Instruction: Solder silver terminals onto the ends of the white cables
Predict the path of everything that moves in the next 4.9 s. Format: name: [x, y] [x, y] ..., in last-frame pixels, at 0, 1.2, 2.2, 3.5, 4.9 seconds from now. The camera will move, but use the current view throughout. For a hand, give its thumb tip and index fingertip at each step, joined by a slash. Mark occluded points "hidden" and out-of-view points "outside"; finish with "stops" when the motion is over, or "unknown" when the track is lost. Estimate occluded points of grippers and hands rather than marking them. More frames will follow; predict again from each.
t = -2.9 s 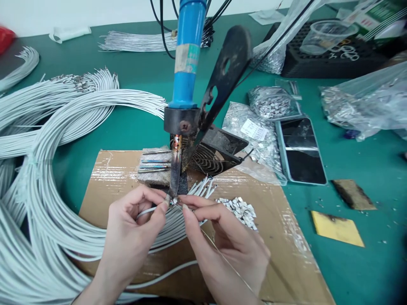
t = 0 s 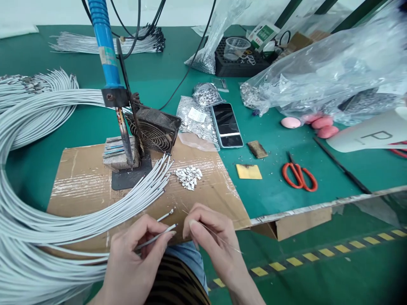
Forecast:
white cable: [153, 240] [158, 235] [155, 232] [139, 270] [162, 276]
thin solder wire: [215, 232] [196, 233] [210, 235] hidden outside
red-handled scissors: [298, 174] [298, 174] [298, 174] [297, 179] outside
small grayish cloth scrap: hidden [153, 272] [149, 267] [137, 277] hidden
left hand: [168, 230]/[168, 243] [165, 227]/[162, 249] [163, 225]/[160, 244] [147, 244]/[153, 254] [164, 277]/[176, 279]
right hand: [184, 218]/[184, 240] [164, 229]/[160, 226] [191, 206]/[165, 223] [308, 156]/[304, 155] [179, 284]/[184, 293]

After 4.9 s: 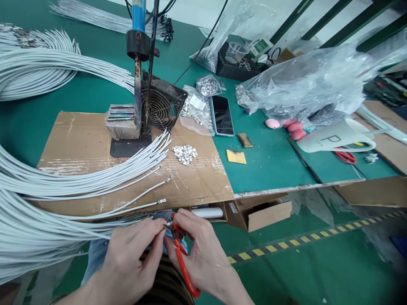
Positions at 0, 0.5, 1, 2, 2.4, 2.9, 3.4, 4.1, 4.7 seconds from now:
red-handled scissors: [181, 252] [183, 248] [185, 249] [179, 252] [187, 252] [179, 253] [186, 260] [182, 255] [182, 257]
small grayish cloth scrap: hidden hidden [155, 245] [144, 253] [152, 247] [140, 251] [137, 254] hidden hidden
left hand: [157, 232]/[170, 229] [160, 223]/[167, 220] [163, 221]/[161, 238] [162, 217]/[157, 237] [163, 217]/[157, 234] [163, 218]/[159, 239] [166, 218]/[160, 243] [162, 219]/[164, 238] [160, 220]/[163, 226]
right hand: [170, 239]/[175, 244] [177, 241]/[190, 245] [176, 242]/[191, 245] [172, 238]/[187, 244] [171, 244]/[188, 252] [174, 238]/[190, 246] [169, 251]/[186, 259] [172, 240]/[187, 245] [173, 239]/[190, 246]

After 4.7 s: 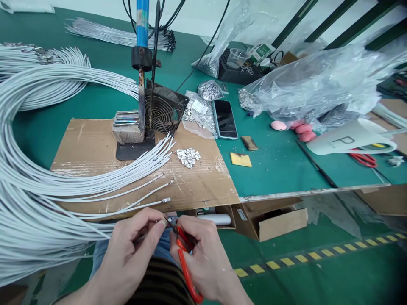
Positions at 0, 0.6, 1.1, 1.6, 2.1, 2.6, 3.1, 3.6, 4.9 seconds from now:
white cable: [154, 229] [158, 234] [157, 226] [139, 221] [144, 221] [158, 224] [160, 224] [154, 230] [154, 216]
red-handled scissors: [184, 257] [191, 261] [183, 247] [311, 250] [203, 244] [199, 239] [201, 240] [206, 233] [197, 231]
small grayish cloth scrap: hidden [141, 253] [144, 249] [124, 252] [140, 246] [162, 243] [167, 241] hidden hidden
left hand: [163, 221]/[167, 228] [168, 227]/[163, 242] [172, 217]/[170, 230] [139, 212]/[144, 226] [153, 206]/[155, 222] [173, 214]/[161, 229] [175, 218]/[162, 229] [175, 225]/[162, 238] [171, 206]/[158, 226]
right hand: [177, 242]/[193, 248] [170, 251]/[184, 259] [171, 232]/[184, 244] [322, 219]/[319, 264] [182, 216]/[199, 236] [173, 217]/[166, 214] [174, 217]/[168, 218] [171, 229]/[172, 234] [171, 212]/[168, 220]

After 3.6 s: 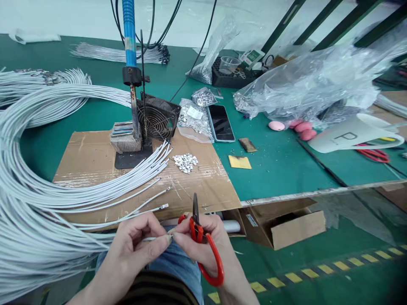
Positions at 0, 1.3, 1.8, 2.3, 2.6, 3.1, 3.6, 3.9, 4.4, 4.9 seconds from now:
white cable: [151, 239] [150, 224] [136, 210] [125, 181] [130, 184] [136, 183] [128, 181] [130, 179] [132, 185] [130, 178]
thin solder wire: hidden [206, 247] [190, 215] [177, 190] [171, 177] [171, 183] [191, 182] [175, 181] [173, 187] [190, 175]
red-handled scissors: [202, 240] [194, 239] [281, 174] [274, 160] stops
left hand: [171, 232]/[160, 247] [167, 213]/[156, 235] [149, 196]/[148, 207] [140, 169]/[136, 178] [142, 174]/[141, 184] [153, 173]/[147, 182] [144, 168]/[138, 177] [147, 168]/[142, 178] [148, 169]/[143, 183] [145, 158]/[141, 183]
right hand: [168, 237]/[169, 242] [167, 219]/[165, 228] [278, 162]/[291, 183] [200, 171]/[185, 172] [171, 161]/[161, 181] [159, 172]/[156, 179] [178, 163]/[177, 186] [149, 173]/[143, 170] [150, 178]/[145, 177] [165, 174]/[157, 170]

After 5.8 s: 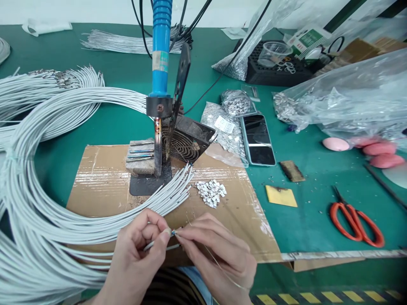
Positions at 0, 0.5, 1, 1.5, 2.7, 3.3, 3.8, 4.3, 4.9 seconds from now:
white cable: [151, 244] [151, 243] [152, 244] [151, 244] [145, 223] [148, 224] [153, 229] [156, 228] [159, 233]
thin solder wire: [219, 266] [233, 255] [219, 256] [229, 251] [258, 244] [264, 250] [238, 238] [218, 238] [218, 257]
small silver terminal: hidden hidden hidden hidden hidden [215, 205] [191, 218] [175, 224] [177, 228]
left hand: [180, 226]/[164, 238] [180, 225]/[164, 237] [180, 230]/[166, 241] [180, 229]/[165, 240] [163, 210]/[160, 216] [169, 214]/[162, 219] [172, 219]/[168, 226] [168, 219]/[170, 229] [172, 219]/[169, 231]
right hand: [179, 231]/[174, 236] [192, 225]/[187, 228] [177, 233]/[175, 237] [190, 225]/[187, 233] [218, 206]/[219, 200] [219, 208]/[219, 211] [194, 212]/[194, 214] [176, 219]/[173, 223] [177, 224]/[172, 231]

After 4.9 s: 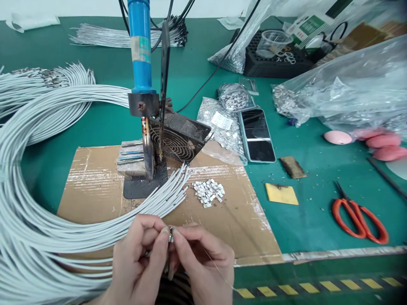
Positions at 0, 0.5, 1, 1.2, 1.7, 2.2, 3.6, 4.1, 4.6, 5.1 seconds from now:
white cable: [151, 241] [148, 242] [152, 243] [150, 239] [148, 236] [147, 235] [127, 204] [129, 199] stops
thin solder wire: [215, 266] [217, 264] [223, 253] [230, 247] [229, 248] [221, 248] [190, 219] [188, 211] stops
small silver terminal: [171, 235] [174, 234] [175, 235] [183, 231] [179, 223] [172, 224] [151, 187] [151, 183] stops
left hand: [165, 226]/[163, 237] [165, 224]/[162, 235] [165, 227]/[166, 237] [171, 227]/[166, 235] [170, 225]/[165, 230] [168, 225]/[166, 232] [145, 190]/[146, 196] [146, 186]/[145, 189] [146, 186]/[145, 189] [143, 185]/[143, 189]
right hand: [171, 230]/[166, 237] [174, 231]/[169, 230] [173, 228]/[166, 233] [184, 222]/[176, 222] [182, 219]/[178, 220] [175, 221]/[168, 218] [165, 197]/[169, 210] [164, 192]/[169, 204] stops

